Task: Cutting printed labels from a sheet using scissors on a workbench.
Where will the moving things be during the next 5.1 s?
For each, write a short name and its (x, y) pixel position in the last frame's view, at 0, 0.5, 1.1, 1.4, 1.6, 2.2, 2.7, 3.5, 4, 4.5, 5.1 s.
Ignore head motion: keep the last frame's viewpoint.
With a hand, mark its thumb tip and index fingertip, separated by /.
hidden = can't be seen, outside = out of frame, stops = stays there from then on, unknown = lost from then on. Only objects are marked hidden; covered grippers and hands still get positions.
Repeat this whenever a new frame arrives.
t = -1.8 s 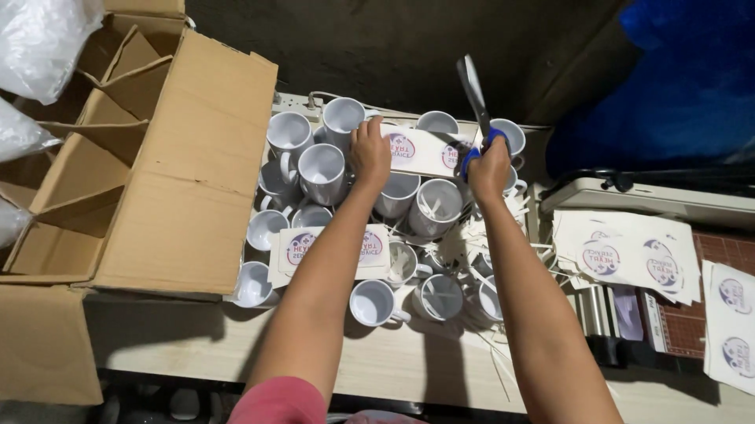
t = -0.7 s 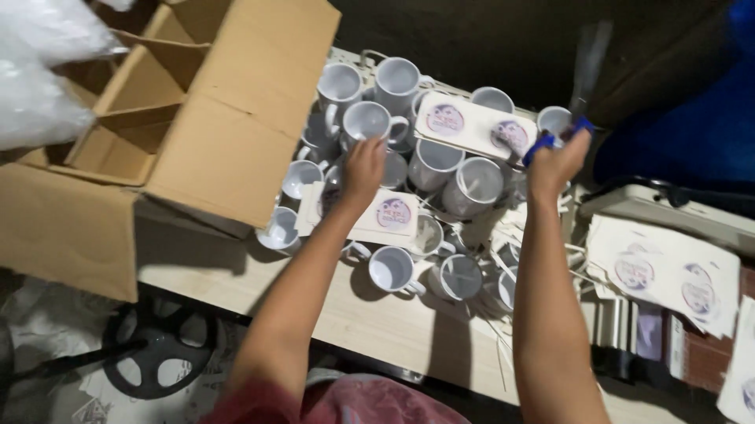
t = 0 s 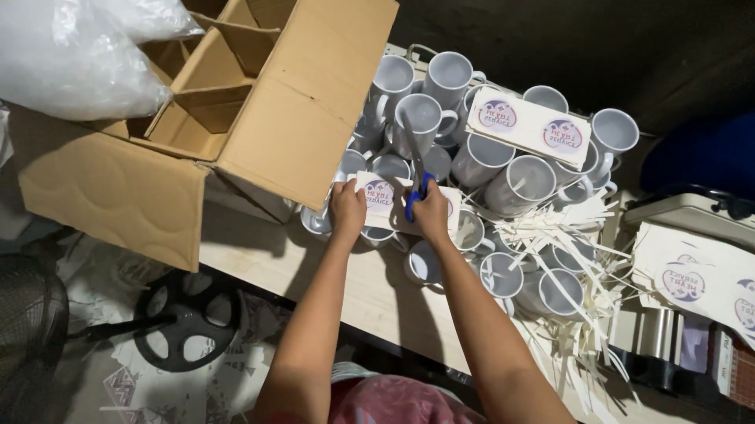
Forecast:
blue-handled scissors: (419, 168) (415, 171) (416, 170) (418, 165) (458, 178) (583, 223) (586, 249) (586, 253) (572, 260) (589, 248) (590, 252)
printed two-logo paper label: (407, 203) (408, 202) (410, 201) (411, 199) (416, 183) (488, 186) (495, 183) (504, 190) (502, 192) (521, 225) (514, 223)
left hand: (363, 191)/(357, 180) (358, 184)/(357, 178) (361, 180)/(366, 181) (376, 186)/(371, 183) (376, 174)/(378, 172) (460, 189)/(462, 181) (503, 193)/(507, 194) (513, 200)/(513, 205) (510, 204)/(509, 211) (521, 228)/(523, 225) (525, 212)/(527, 215)
right hand: (409, 192)/(416, 186) (409, 193)/(418, 188) (397, 190)/(418, 194) (402, 189)/(417, 191) (442, 199)/(451, 197) (536, 226)/(548, 229) (570, 277)/(551, 259) (582, 288)/(554, 273) (555, 288)/(546, 287) (576, 277)/(555, 265) (586, 283)/(560, 269)

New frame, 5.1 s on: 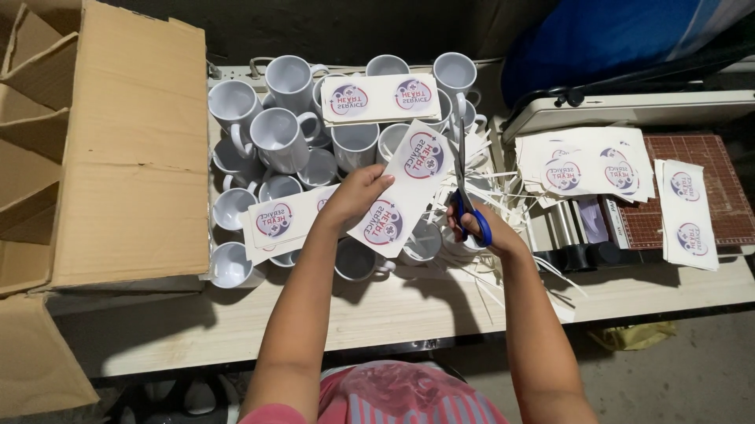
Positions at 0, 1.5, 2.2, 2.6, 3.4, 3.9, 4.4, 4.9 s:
blue-handled scissors: (461, 187) (475, 187) (465, 196) (459, 208) (466, 194) stops
printed two-logo paper label: (402, 188) (395, 151) (394, 148) (395, 152) (411, 189) (414, 198) stops
left hand: (394, 179)/(400, 180) (402, 169)/(410, 178) (401, 168)/(404, 186) (399, 171)/(405, 183) (398, 175)/(405, 175) (404, 180)/(413, 186) stops
right hand: (466, 217)/(449, 212) (462, 213)/(458, 205) (472, 232)/(454, 226) (461, 238)/(452, 238) (461, 223)/(451, 222) (477, 224)/(460, 222) stops

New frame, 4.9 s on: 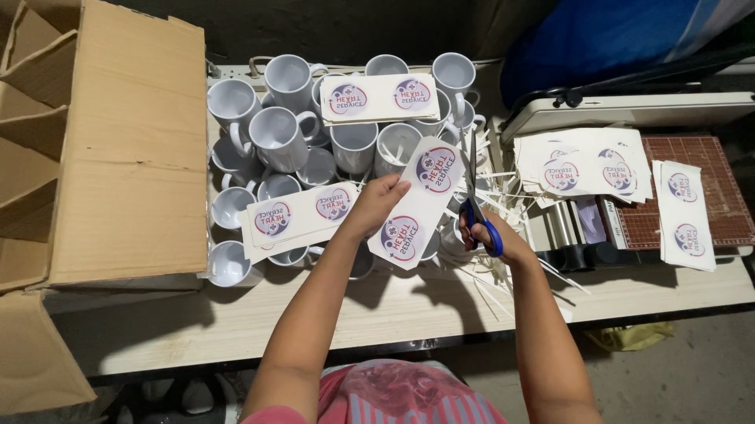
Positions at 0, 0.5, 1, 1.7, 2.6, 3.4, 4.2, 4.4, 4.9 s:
blue-handled scissors: (471, 196) (464, 203) (479, 153) (474, 47) (434, 47) (441, 57) (311, 178) (306, 178) (305, 179)
printed two-logo paper label: (418, 203) (410, 199) (412, 224) (393, 86) (387, 82) (379, 93) (369, 96) stops
left hand: (408, 184)/(416, 188) (400, 180)/(408, 187) (411, 199)/(412, 207) (346, 78)/(342, 79) (346, 89)/(344, 75) (339, 86)/(333, 75) (274, 217)/(233, 214) (271, 212)/(231, 213) (240, 216)/(237, 209)
right hand: (477, 229)/(461, 226) (465, 232)/(458, 234) (452, 184)/(455, 180) (444, 72)/(456, 72) (435, 81)/(446, 68) (441, 90)/(447, 81) (320, 202)/(323, 196) stops

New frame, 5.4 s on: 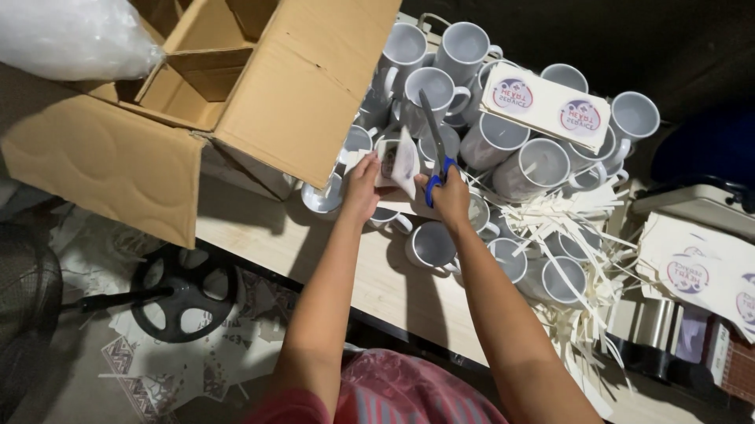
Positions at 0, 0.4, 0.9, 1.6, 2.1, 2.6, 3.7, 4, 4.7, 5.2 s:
blue-handled scissors: (441, 154) (441, 155) (459, 160) (444, 159) (446, 163) (496, 157) (597, 247) (593, 248) (584, 257) (554, 245)
printed two-logo paper label: (403, 165) (401, 168) (405, 162) (406, 163) (404, 170) (449, 169) (511, 166) stops
left hand: (376, 160)/(379, 150) (366, 155)/(375, 158) (401, 161)/(406, 164) (411, 168)/(412, 173) (398, 166)/(396, 172) (440, 203)/(438, 163) (519, 185)/(516, 189) (526, 191)/(521, 196) (524, 189)/(521, 194) (533, 189)/(539, 189)
right hand: (415, 176)/(436, 174) (416, 176)/(438, 180) (432, 178)/(440, 175) (413, 179)/(423, 180) (423, 182)/(429, 182) (467, 169)/(471, 167) (596, 279)/(560, 258) (598, 286)/(559, 271) (577, 289)/(555, 283) (543, 272)/(516, 258)

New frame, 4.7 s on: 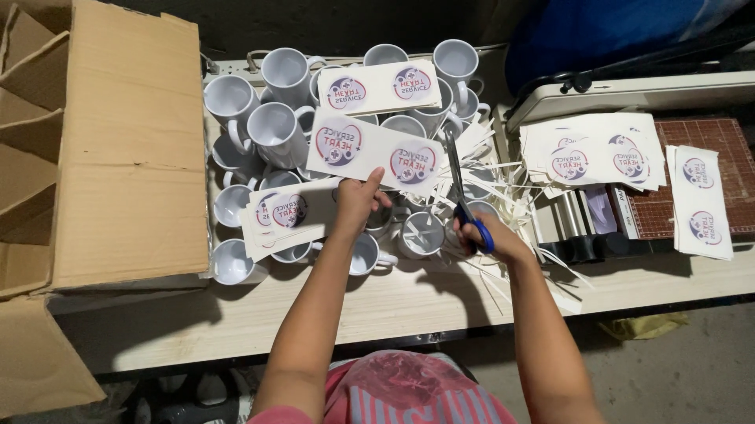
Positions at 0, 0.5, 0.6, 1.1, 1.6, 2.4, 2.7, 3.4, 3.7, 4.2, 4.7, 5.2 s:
blue-handled scissors: (460, 198) (433, 201) (436, 198) (442, 191) (440, 192) (465, 165) (461, 174) (460, 187) (459, 187) (472, 173) (490, 165) (463, 194)
printed two-logo paper label: (375, 152) (372, 153) (377, 154) (385, 166) (389, 167) (415, 191) (414, 185) (405, 188) (405, 189) (411, 218) (409, 170) (381, 165)
left hand: (381, 169)/(385, 174) (385, 167)/(395, 162) (390, 170)/(401, 164) (403, 178)/(421, 178) (405, 181)/(429, 189) (400, 207)/(399, 212) (397, 180)/(398, 188) (390, 176)/(390, 186) (390, 177)/(391, 187) (400, 200)/(397, 207) (394, 193)/(402, 195) (394, 178)/(399, 179)
right hand: (464, 230)/(456, 231) (433, 231)/(415, 228) (437, 222)/(416, 221) (440, 212)/(419, 215) (439, 211)/(419, 216) (437, 199)/(442, 189) (433, 203)/(439, 198) (468, 215)/(451, 217) (465, 214)/(452, 219) (460, 195)/(457, 201) (458, 174)/(457, 172) (469, 226)/(449, 220)

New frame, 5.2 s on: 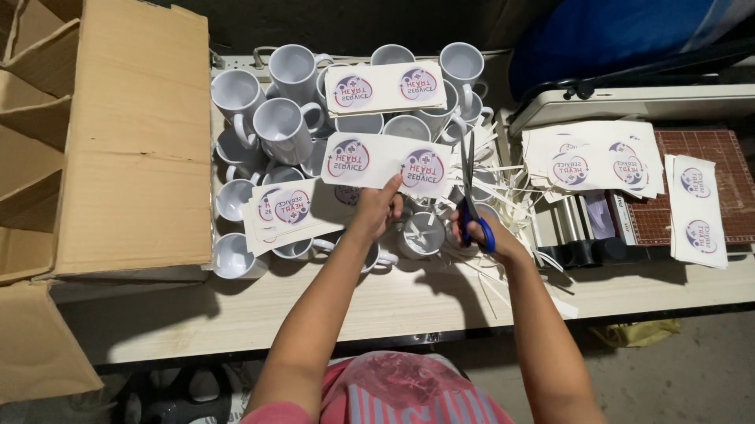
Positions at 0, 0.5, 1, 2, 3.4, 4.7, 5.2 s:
blue-handled scissors: (467, 196) (465, 193) (476, 182) (454, 29) (330, 166) (388, 151) (458, 135)
printed two-logo paper label: (386, 164) (390, 164) (395, 167) (392, 66) (388, 75) stops
printed two-logo paper label: (321, 200) (321, 200) (321, 200) (321, 200) (321, 195) (329, 173) (375, 154)
left hand: (399, 177)/(403, 179) (403, 176)/(408, 180) (408, 181)/(411, 187) (347, 74)/(339, 67) (274, 195)/(261, 188) (281, 182)/(287, 180) (374, 168)/(381, 167)
right hand: (472, 227)/(451, 221) (475, 223)/(458, 225) (465, 208)/(458, 205) (452, 58)/(455, 49) (346, 193)/(345, 179) (374, 168)/(387, 161) (428, 159)/(434, 153)

